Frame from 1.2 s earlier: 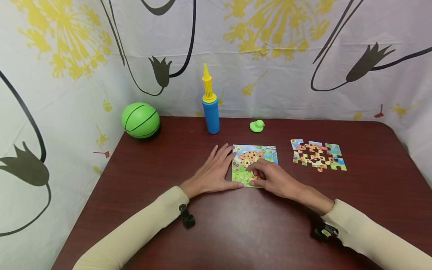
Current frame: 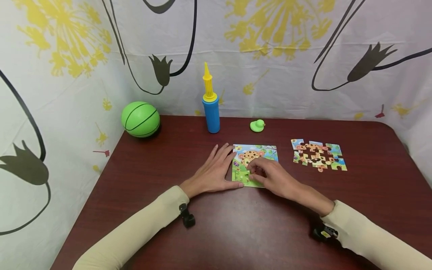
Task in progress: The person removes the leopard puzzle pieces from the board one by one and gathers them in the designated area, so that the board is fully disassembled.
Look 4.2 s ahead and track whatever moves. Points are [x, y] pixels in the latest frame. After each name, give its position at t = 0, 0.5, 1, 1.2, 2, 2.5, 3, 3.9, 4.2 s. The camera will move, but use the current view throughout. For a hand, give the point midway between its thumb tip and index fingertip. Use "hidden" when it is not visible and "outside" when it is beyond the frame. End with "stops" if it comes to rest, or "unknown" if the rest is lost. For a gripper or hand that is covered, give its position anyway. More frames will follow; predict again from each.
green corner puzzle piece: [242, 174] [249, 173] [267, 170] [273, 169] [292, 172] [301, 172] stops
right hand: [253, 174] [260, 174] [279, 169] [285, 168] [304, 170] [314, 169] stops

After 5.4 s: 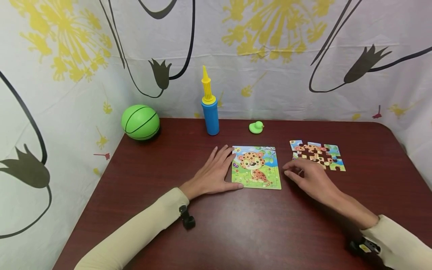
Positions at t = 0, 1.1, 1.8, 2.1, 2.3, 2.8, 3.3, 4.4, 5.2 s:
right hand: [288, 172] [268, 173] [263, 174] [263, 174] [262, 175] [263, 176] [262, 178] [263, 178] [268, 174]

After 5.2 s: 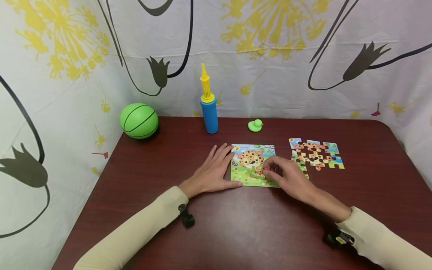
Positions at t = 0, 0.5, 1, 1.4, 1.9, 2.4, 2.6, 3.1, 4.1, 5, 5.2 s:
orange and green leopard-body puzzle piece: [258, 172] [271, 170] [283, 168] [296, 170] [307, 170] [318, 171] [320, 170] [321, 172] stops
right hand: [267, 172] [280, 168] [294, 167] [306, 169] [318, 168] [327, 166] [331, 166] [331, 168] [328, 170] [321, 168] [313, 169]

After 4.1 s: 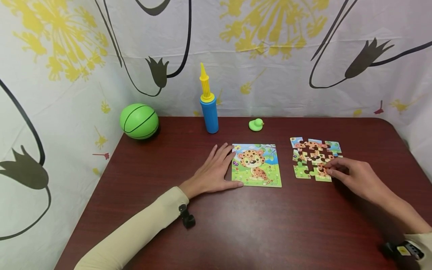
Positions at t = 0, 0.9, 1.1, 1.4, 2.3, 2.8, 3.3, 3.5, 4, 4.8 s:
right hand: [330, 169] [323, 168] [315, 169] [307, 169] [285, 170] [276, 173] [275, 174] [274, 174] [274, 173] [275, 170]

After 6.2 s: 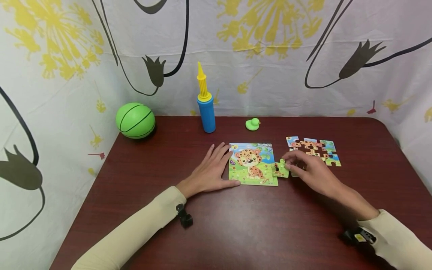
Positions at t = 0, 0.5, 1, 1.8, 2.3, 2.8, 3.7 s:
green corner puzzle piece with leopard tail: [281, 170] [295, 170] [312, 170] [336, 171] [340, 175] stops
right hand: [288, 164] [302, 163] [319, 163] [342, 164] [345, 166] [342, 165] [343, 169]

